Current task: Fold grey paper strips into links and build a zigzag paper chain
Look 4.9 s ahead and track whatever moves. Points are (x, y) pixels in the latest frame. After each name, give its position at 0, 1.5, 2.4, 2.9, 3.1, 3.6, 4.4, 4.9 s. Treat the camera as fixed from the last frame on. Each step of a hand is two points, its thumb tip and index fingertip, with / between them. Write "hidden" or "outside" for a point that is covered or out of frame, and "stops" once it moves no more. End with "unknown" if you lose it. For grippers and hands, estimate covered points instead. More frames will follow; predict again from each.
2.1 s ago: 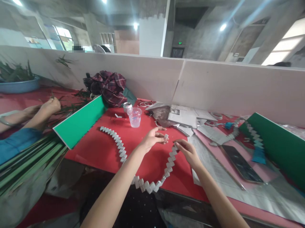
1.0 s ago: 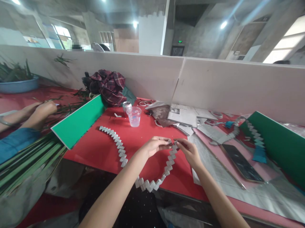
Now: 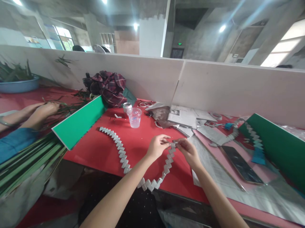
small folded grey paper link: (171, 143) (173, 143) (179, 144) (178, 146) (181, 145) (186, 145) (182, 143) (177, 140)
left hand: (171, 144)/(172, 139) (172, 142)/(173, 142) (180, 151)/(177, 147) (180, 149)/(176, 146) (177, 150)/(171, 142) (176, 149)/(173, 137) (170, 144)/(167, 134) (168, 142)/(162, 134)
right hand: (177, 145)/(177, 142) (180, 144)/(180, 145) (184, 142)/(183, 141) (180, 145)/(180, 145) (184, 143)/(183, 143) (187, 143)/(184, 140) (186, 140)/(180, 138) (178, 142)/(177, 135)

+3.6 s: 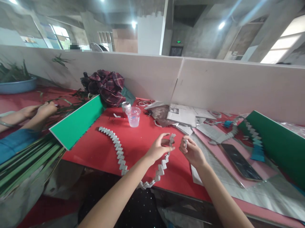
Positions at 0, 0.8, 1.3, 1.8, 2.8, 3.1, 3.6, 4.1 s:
small folded grey paper link: (185, 143) (181, 142) (176, 138) (171, 129) (166, 133) stops
left hand: (175, 147)/(172, 135) (169, 143)/(166, 133) (167, 140)/(161, 133) (169, 141)/(163, 131) (169, 142)/(165, 132) stops
right hand: (186, 141)/(183, 139) (185, 138)/(179, 136) (177, 140)/(176, 134) (169, 132)/(169, 131) (169, 136)/(168, 135) (170, 136)/(167, 130) (170, 135)/(167, 133) (170, 135)/(169, 133)

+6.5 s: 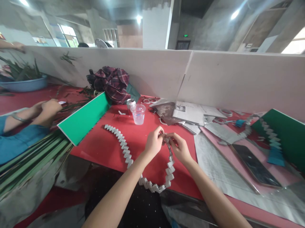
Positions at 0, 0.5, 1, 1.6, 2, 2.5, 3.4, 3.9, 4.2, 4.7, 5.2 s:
small folded grey paper link: (166, 137) (167, 134) (166, 133) (168, 134) (170, 134) (171, 135) (171, 135) (171, 136) (170, 134) (172, 132) (173, 136)
left hand: (165, 134)/(164, 136) (168, 130)/(164, 132) (166, 130)/(162, 131) (168, 132)/(164, 132) (170, 134)/(168, 134) (171, 135)/(169, 134) (171, 137)/(172, 132) (170, 137)/(174, 133) (168, 135)/(171, 131) (168, 134)/(173, 132) (172, 137)/(176, 131)
right hand: (170, 139)/(166, 139) (173, 137)/(170, 135) (171, 138)/(170, 135) (174, 135)/(173, 135) (173, 135)/(174, 136) (174, 134)/(174, 136) (174, 135)/(174, 137) (174, 136)/(173, 136) (173, 136)/(173, 135) (175, 136)/(177, 133) (177, 133)/(175, 130)

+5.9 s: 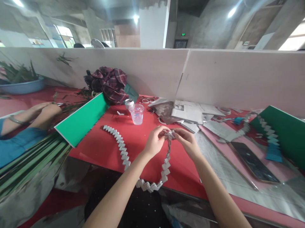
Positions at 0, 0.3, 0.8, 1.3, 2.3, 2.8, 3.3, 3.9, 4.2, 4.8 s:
left hand: (168, 135)/(171, 133) (168, 136)/(171, 134) (168, 136)/(170, 131) (170, 136)/(170, 133) (169, 135)/(171, 132) (166, 135)/(172, 133) (165, 133)/(168, 128) (167, 133)/(168, 127) (165, 134)/(163, 124) (164, 136)/(162, 125)
right hand: (174, 133)/(171, 131) (174, 134)/(173, 135) (174, 135)/(172, 134) (175, 134)/(173, 133) (174, 134)/(172, 134) (173, 135)/(172, 128) (170, 137)/(171, 133) (172, 137)/(171, 128) (170, 139)/(168, 129) (169, 140)/(166, 132)

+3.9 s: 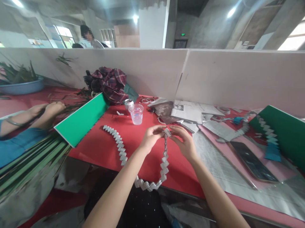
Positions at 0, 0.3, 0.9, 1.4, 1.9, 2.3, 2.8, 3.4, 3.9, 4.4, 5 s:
grey zigzag paper chain: (140, 184) (139, 183) (137, 186) (137, 185) (137, 184) (139, 182) (139, 183) (135, 188) stops
left hand: (166, 133)/(167, 127) (164, 134)/(162, 123) (163, 136)/(161, 125) (163, 136)/(162, 126) (164, 134)/(162, 125) (166, 134)/(166, 128) (167, 135)/(166, 125) (166, 138)/(168, 137) (164, 135)/(165, 126) stops
right hand: (171, 136)/(170, 128) (170, 139)/(168, 129) (168, 140)/(166, 132) (169, 140)/(167, 132) (170, 138)/(168, 130) (173, 134)/(170, 137) (172, 136)/(170, 138) (170, 139)/(168, 141) (170, 138)/(167, 135) (169, 139)/(169, 133) (170, 139)/(164, 135)

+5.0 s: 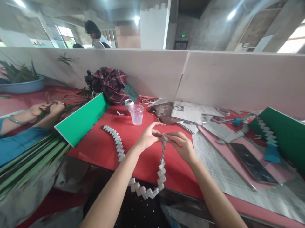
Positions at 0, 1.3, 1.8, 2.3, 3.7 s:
grey zigzag paper chain: (136, 187) (140, 190) (143, 188) (140, 190) (140, 189)
small folded grey paper link: (165, 137) (170, 138) (174, 138) (171, 140) (169, 142)
left hand: (165, 138)/(164, 126) (171, 140)/(169, 130) (178, 140)/(175, 146) (176, 143)/(172, 147) (175, 147)/(171, 145)
right hand: (170, 140)/(164, 135) (170, 136)/(171, 139) (177, 132)/(178, 137) (173, 133)/(173, 137) (170, 134)/(171, 139)

